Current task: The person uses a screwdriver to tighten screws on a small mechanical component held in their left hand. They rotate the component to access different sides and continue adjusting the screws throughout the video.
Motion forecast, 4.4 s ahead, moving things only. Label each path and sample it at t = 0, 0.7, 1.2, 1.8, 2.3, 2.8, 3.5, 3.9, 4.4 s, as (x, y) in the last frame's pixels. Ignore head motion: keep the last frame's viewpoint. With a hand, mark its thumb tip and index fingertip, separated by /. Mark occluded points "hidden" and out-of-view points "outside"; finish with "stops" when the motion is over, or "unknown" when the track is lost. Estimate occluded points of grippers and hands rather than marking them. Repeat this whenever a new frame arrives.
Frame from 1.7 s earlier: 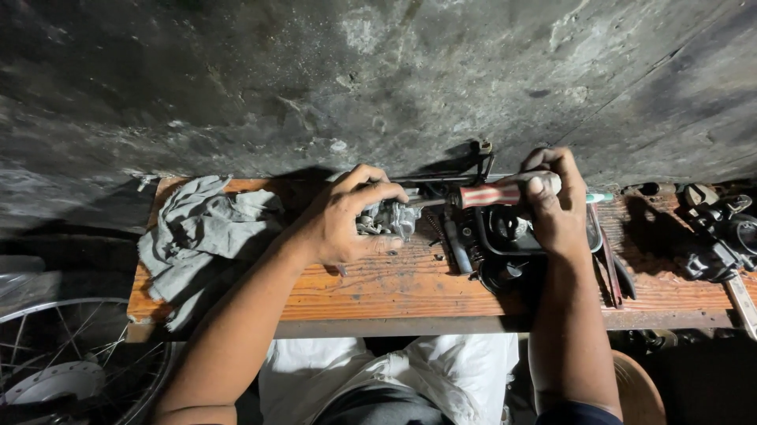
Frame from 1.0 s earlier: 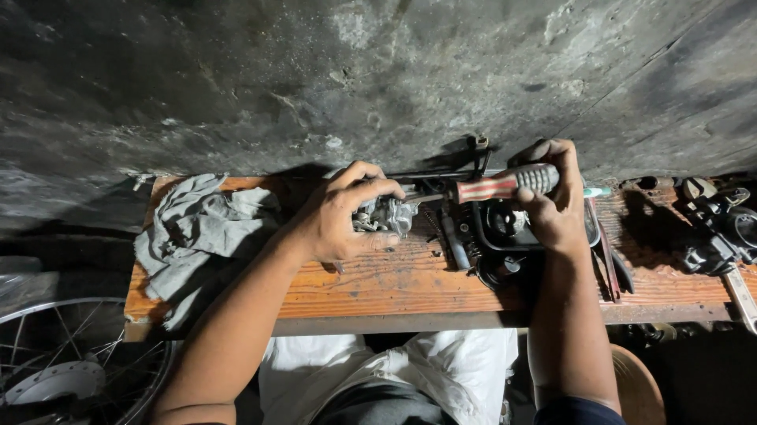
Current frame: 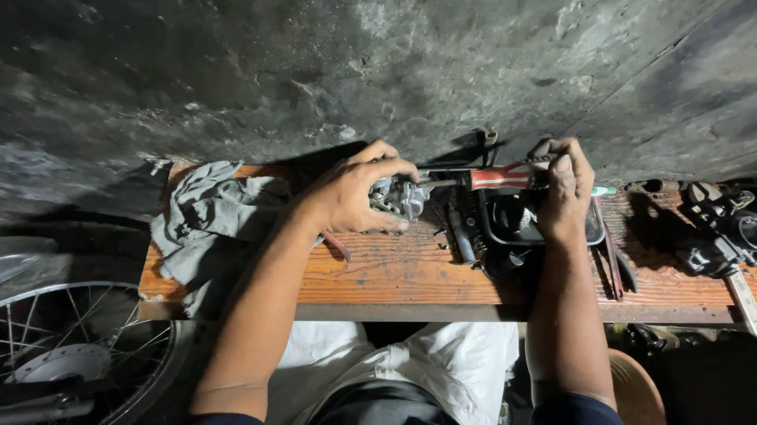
right hand: (565, 154)/(538, 154) (526, 168)/(539, 143) (543, 173)/(566, 140) (511, 175)/(557, 142) (540, 161)/(544, 147) (524, 184)/(555, 145) (550, 165)/(553, 142) (531, 170)/(558, 139) (545, 162)/(554, 142)

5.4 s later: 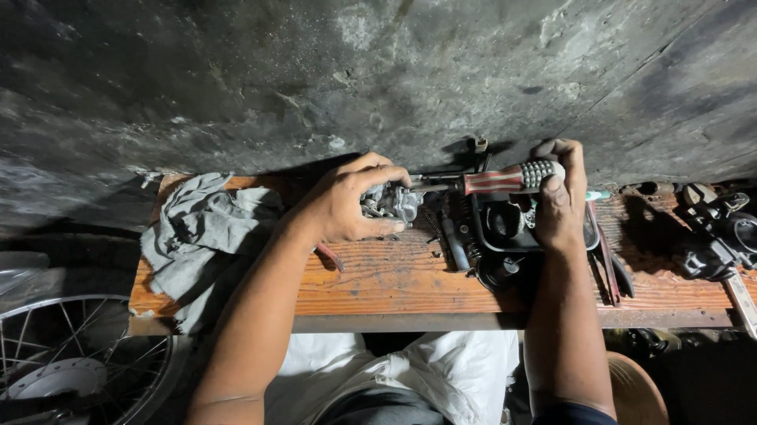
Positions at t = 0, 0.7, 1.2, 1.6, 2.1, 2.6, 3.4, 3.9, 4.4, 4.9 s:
right hand: (528, 167)/(541, 150) (535, 174)/(540, 157) (547, 163)/(535, 155) (521, 189)/(550, 148) (534, 162)/(531, 153) (533, 187)/(545, 148) (542, 165)/(540, 151) (540, 170)/(543, 151) (530, 187)/(549, 149) (523, 197)/(553, 152)

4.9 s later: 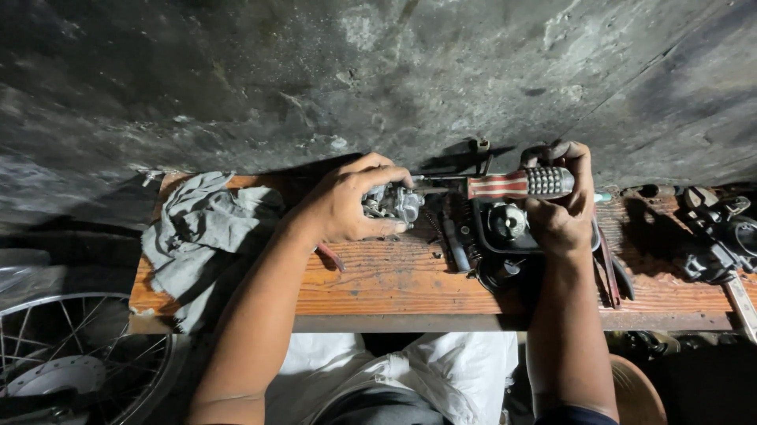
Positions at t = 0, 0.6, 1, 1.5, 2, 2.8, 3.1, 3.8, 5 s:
right hand: (525, 199)/(556, 154) (530, 191)/(558, 152) (543, 170)/(544, 159) (562, 168)/(545, 157) (535, 192)/(555, 154) (560, 169)/(535, 158) (526, 199)/(561, 158) (522, 192)/(554, 159) (531, 180)/(551, 152)

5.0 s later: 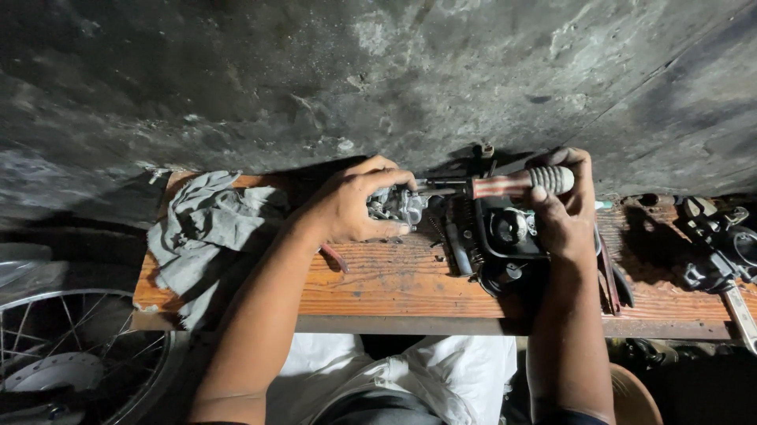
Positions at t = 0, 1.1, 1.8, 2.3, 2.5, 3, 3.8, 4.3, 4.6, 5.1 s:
red and grey screwdriver: (499, 187) (498, 188) (499, 188) (498, 187) (498, 186) (498, 188) (508, 198) (490, 202) stops
right hand: (535, 185)/(554, 157) (556, 174)/(542, 166) (529, 181)/(539, 160) (553, 175)/(540, 163) (534, 189)/(548, 162) (538, 175)/(540, 159) (544, 178)/(555, 160) (526, 178)/(532, 170) (527, 176)/(534, 169) (519, 183)/(529, 175)

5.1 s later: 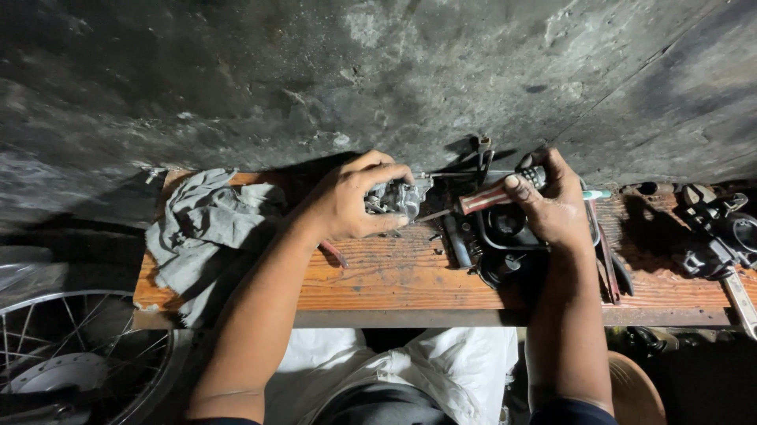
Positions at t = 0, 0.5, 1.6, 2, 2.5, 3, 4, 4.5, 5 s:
right hand: (516, 176)/(526, 167) (531, 181)/(520, 185) (529, 197)/(537, 164) (536, 177)/(535, 168) (548, 171)/(532, 179) (541, 179)/(529, 170) (530, 177)/(529, 169) (526, 193)/(537, 168) (540, 176)/(524, 176)

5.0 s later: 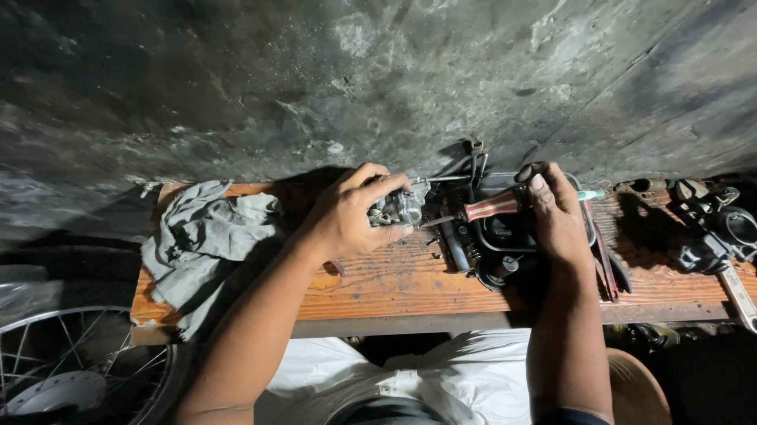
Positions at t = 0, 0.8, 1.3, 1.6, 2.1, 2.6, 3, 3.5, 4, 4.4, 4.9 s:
right hand: (535, 178)/(519, 179) (533, 177)/(524, 176) (540, 179)/(522, 176) (522, 198)/(530, 173) (522, 184)/(525, 173) (541, 178)/(525, 172) (512, 208)/(530, 168) (524, 186)/(523, 174) (542, 180)/(525, 177) (522, 213)/(537, 174) (542, 178)/(525, 176)

